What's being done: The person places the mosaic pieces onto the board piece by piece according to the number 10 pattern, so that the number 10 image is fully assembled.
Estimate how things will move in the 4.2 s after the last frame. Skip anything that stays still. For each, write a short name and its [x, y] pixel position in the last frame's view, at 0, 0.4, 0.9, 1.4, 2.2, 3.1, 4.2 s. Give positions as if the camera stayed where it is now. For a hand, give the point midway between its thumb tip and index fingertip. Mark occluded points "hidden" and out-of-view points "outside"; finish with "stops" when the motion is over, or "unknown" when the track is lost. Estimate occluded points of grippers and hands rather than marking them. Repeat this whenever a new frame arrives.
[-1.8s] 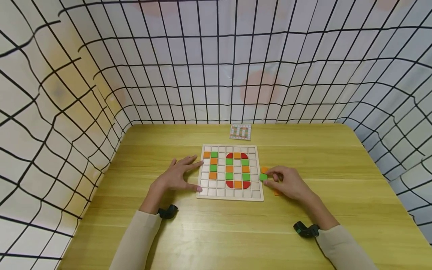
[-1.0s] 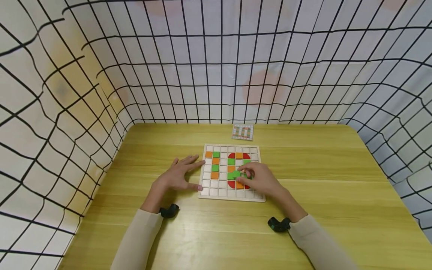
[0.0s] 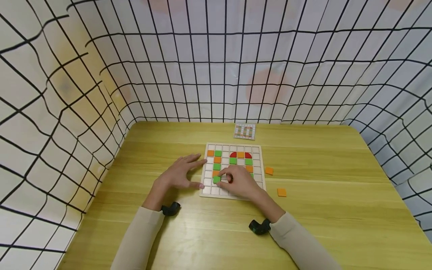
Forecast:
orange square tile: [281, 192] [281, 192] [281, 192] [281, 192] [281, 192] [284, 190] [272, 181]
right hand: [220, 180] [219, 183] [222, 181] [247, 180] [280, 185] [286, 191] [275, 182]

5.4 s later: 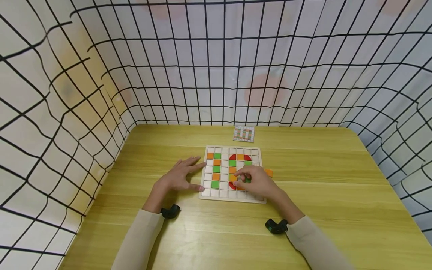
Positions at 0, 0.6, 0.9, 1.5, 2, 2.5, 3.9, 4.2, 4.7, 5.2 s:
orange square tile: [233, 178] [212, 180] [208, 182] stops
right hand: [237, 181] [216, 181] [211, 183] [211, 183] [215, 180] [234, 176] [276, 173] [277, 174] [277, 174] [269, 174]

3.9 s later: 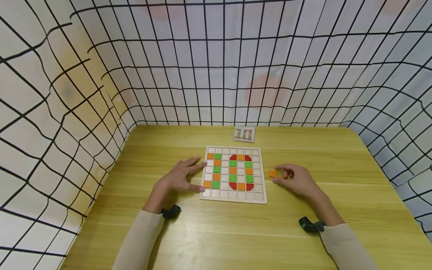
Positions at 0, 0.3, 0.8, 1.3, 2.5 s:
orange square tile: [273, 174] [273, 174] [273, 174] [266, 173] [226, 185]
right hand: [276, 173] [277, 175] [278, 174] [270, 175] [232, 186]

